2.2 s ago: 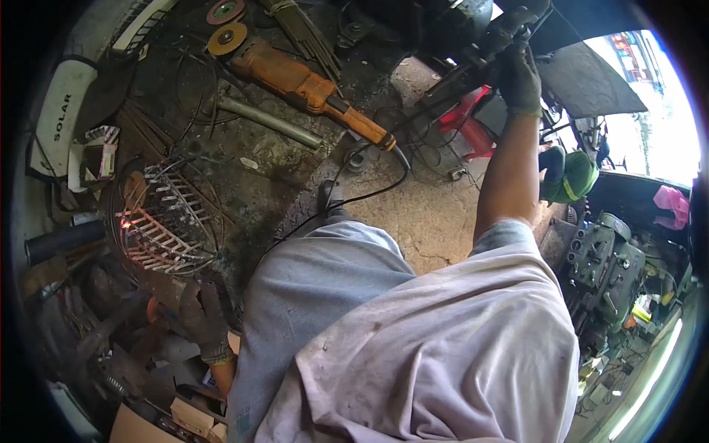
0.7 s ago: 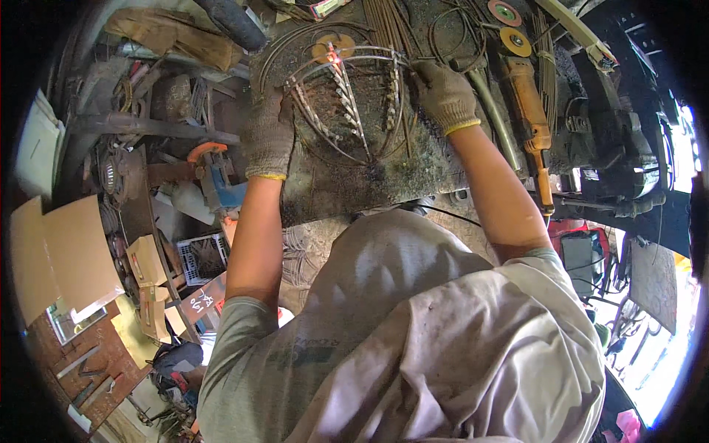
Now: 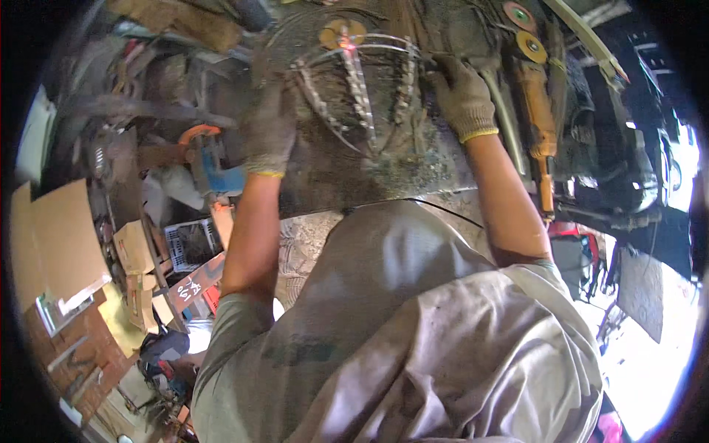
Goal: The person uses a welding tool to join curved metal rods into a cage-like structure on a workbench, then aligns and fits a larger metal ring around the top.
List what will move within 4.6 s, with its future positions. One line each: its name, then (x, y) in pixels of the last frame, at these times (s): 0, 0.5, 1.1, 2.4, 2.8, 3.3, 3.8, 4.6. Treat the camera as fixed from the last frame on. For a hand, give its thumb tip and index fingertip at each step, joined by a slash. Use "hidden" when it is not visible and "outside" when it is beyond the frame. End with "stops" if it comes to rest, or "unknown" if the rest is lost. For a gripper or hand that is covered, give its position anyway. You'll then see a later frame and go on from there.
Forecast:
thin grey metal rod: hidden (448, 109) (473, 95) (374, 73) (373, 72) (375, 74) (389, 59) (393, 63)
curved metal rod cage: (357, 93) (359, 89) (359, 89) (344, 100) stops
left hand: (287, 92)/(283, 79) (349, 160)/(347, 142) (443, 199)/(438, 163) (356, 152)/(347, 119) (355, 151)/(345, 123) (368, 156)/(349, 130) (377, 134)/(370, 92) (419, 144)/(389, 105)
right hand: (432, 71)/(438, 59) (465, 152)/(472, 151) (471, 151)/(462, 156) (418, 75)/(420, 52) (408, 72)/(402, 57) stops

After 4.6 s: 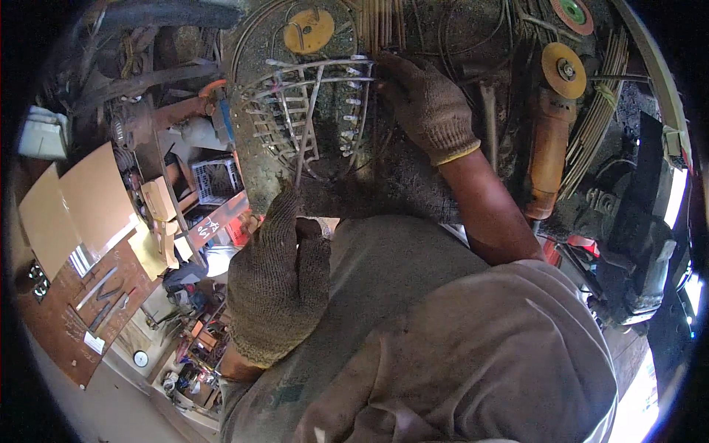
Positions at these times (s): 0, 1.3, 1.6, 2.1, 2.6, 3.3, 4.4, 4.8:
black welding electrode holder: (629, 328) (629, 328) (629, 328) (629, 328) (629, 328) (633, 315) (566, 134) (542, 133)
thin grey metal rod: (309, 122) (309, 123) (308, 122) (306, 132) (306, 121) (301, 145) (299, 140) (300, 137)
welding electrode stick: (622, 351) (622, 351) (622, 351) (622, 351) (622, 351) hidden (455, 27) (428, 43)
left hand: (310, 235)/(292, 187) (313, 238)/(291, 187) (309, 234)/(290, 182) (300, 222)/(283, 185) (284, 198)/(271, 158) (292, 208)/(278, 177) (292, 205)/(279, 172) (287, 205)/(275, 177)
right hand: (383, 85)/(384, 54) (373, 176)/(376, 162) (383, 176)/(386, 159) (497, 214)/(501, 195) (589, 306)/(595, 300) (615, 286)/(619, 277) (551, 161)/(582, 121) (536, 156)/(566, 116)

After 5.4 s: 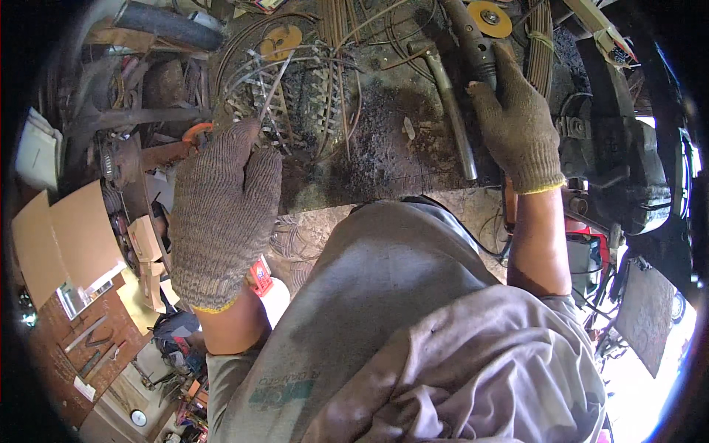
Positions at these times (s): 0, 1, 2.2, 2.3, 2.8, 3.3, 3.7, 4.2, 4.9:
black welding electrode holder: (470, 40) hidden hidden hidden (471, 40) (470, 40) (466, 39) (483, 45) (467, 41)
thin grey metal rod: (275, 85) hidden (284, 69) (282, 71) (276, 85) (277, 86) (279, 84) (281, 80) (278, 85)

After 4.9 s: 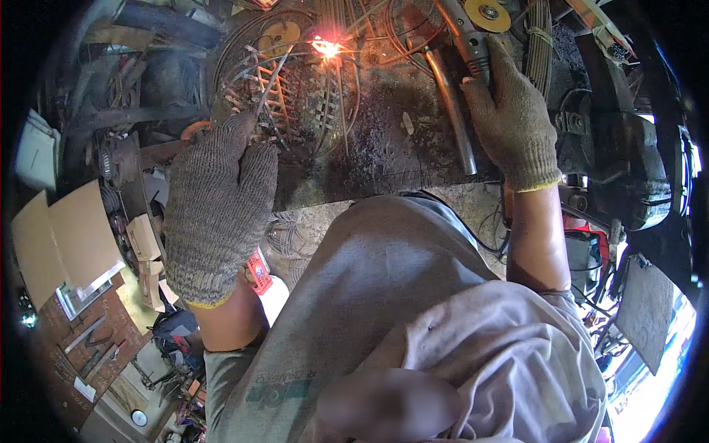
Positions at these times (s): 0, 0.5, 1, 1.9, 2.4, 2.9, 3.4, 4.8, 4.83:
black welding electrode holder: (462, 33) (458, 32) (456, 34) (459, 36) (457, 36) (451, 37) (478, 42) (502, 130) (477, 130)
thin grey metal rod: (271, 81) hidden hidden (269, 83) (272, 81) (273, 76) (275, 70) (409, 134) (403, 139)
welding electrode stick: (366, 17) hidden hidden (362, 21) (361, 20) hidden hidden (244, 60) (243, 74)
left hand: (260, 147)/(248, 118) (241, 157)/(231, 131) (263, 147)/(251, 119) (255, 149)/(250, 111) (260, 145)/(248, 121) (246, 153)/(231, 128) (238, 152)/(239, 129) (375, 236)/(382, 201) (379, 235)/(387, 199)
right hand: (474, 77)/(490, 34) (467, 78)/(484, 41) (460, 76)/(483, 43) (470, 74)/(483, 34) (468, 77)/(481, 39) (456, 83)/(479, 53) (489, 63)/(503, 33) (499, 221)/(538, 137) (484, 223)/(526, 136)

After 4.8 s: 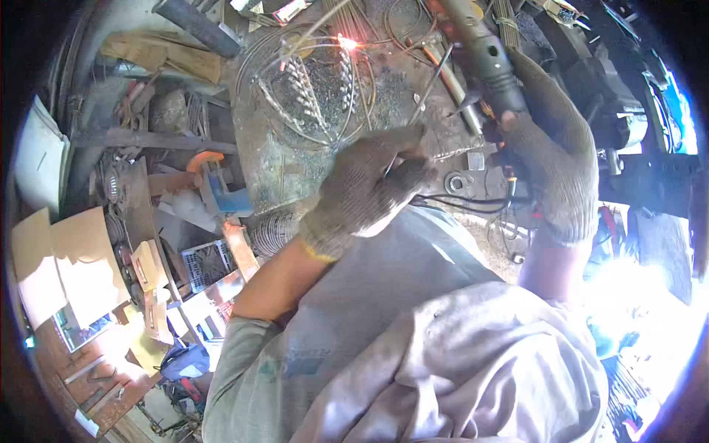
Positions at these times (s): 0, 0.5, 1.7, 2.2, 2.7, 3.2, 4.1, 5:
black welding electrode holder: (483, 55) (589, 106) (220, 190) (224, 217) (209, 207) (229, 194) (230, 203) (231, 201)
thin grey metal rod: (430, 86) (434, 130) (263, 78) (393, 5) (398, 70) (396, 93) (389, 92) (386, 84)
welding electrode stick: (314, 27) (516, 14) hidden hidden hidden hidden hidden hidden
left hand: (421, 176)/(424, 140) (412, 203)/(411, 177) (281, 219)/(292, 182) (266, 228)/(263, 196) (244, 214)/(243, 209) (257, 194)/(268, 191) (254, 196)/(265, 196) (263, 194)/(265, 189)
right hand: (509, 110)/(514, 61) (595, 168)/(597, 141) (323, 112)/(311, 107) (370, 32)/(358, 44) (435, 100)/(422, 101) (437, 119)/(429, 118) (430, 113)/(421, 111) (427, 105)/(415, 100)

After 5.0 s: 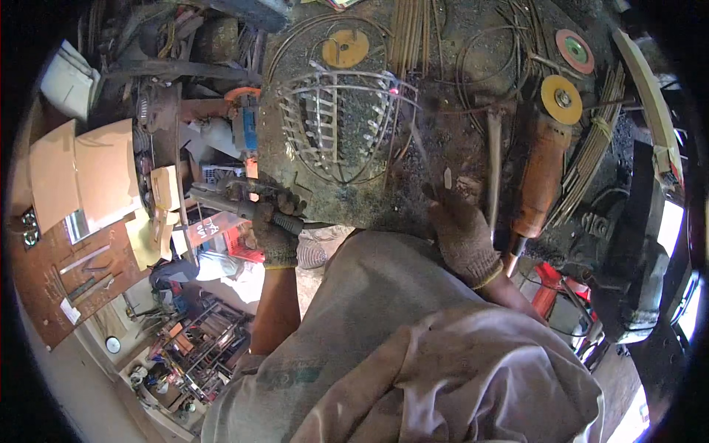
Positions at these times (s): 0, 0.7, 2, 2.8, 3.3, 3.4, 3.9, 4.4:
black welding electrode holder: (239, 204) (240, 200) (239, 180) (227, 196) stops
thin grey metal rod: (420, 150) (428, 155) (450, 143) (429, 141) (438, 134) (435, 132) (430, 133) (429, 130)
left hand: (269, 206)/(274, 195) (267, 199)/(274, 192) (268, 190)/(269, 180) (251, 199)/(257, 188) (252, 204)/(260, 187) (254, 204)/(259, 188) (253, 205)/(259, 190) (253, 197)/(260, 193)
right hand: (448, 200)/(444, 179) (435, 221)/(443, 190) (445, 197)/(461, 179) (438, 199)/(448, 175) (464, 184)/(462, 161) (461, 183)/(459, 160) (447, 185)/(451, 162) (445, 182)/(451, 160)

